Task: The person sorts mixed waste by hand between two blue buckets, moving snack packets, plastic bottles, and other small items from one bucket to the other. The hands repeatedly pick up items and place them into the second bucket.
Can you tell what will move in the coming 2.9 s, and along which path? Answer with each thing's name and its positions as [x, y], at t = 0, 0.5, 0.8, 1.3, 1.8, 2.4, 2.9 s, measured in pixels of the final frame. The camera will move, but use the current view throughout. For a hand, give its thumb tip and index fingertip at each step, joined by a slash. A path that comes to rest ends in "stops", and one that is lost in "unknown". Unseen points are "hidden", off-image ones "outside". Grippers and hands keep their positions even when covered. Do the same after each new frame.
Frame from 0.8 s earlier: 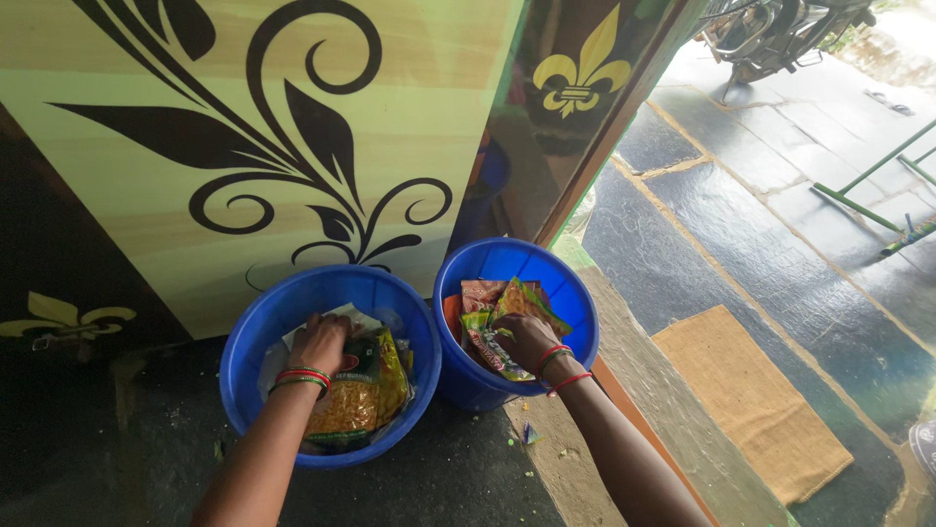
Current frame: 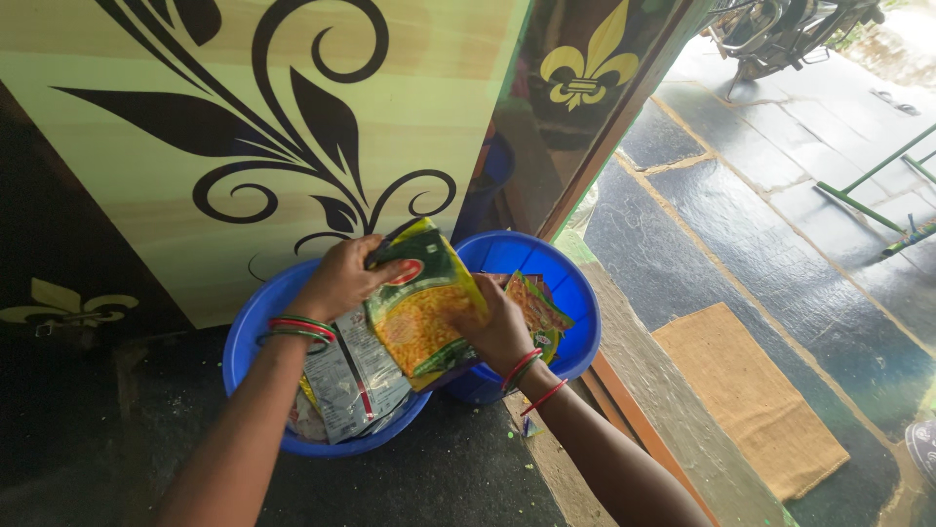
green and yellow snack packet: [421, 305] [508, 306] [501, 309] [503, 300] [526, 324] [526, 324] hidden
silver packet with red stripe: [351, 378] [351, 378] [353, 364] [369, 352] [358, 337] [457, 307] [509, 317]
left hand: [410, 270]/[395, 260] [324, 332]/[314, 329] [341, 344]/[330, 328] [340, 329]/[333, 312] [348, 279]/[346, 271] [422, 257]/[421, 242] [375, 302]/[370, 299]
right hand: [450, 317]/[467, 277] [540, 310]/[555, 280] [501, 364]/[489, 345] [502, 322]/[498, 316] [475, 322]/[470, 315] [518, 296]/[525, 283] [545, 303]/[551, 291]

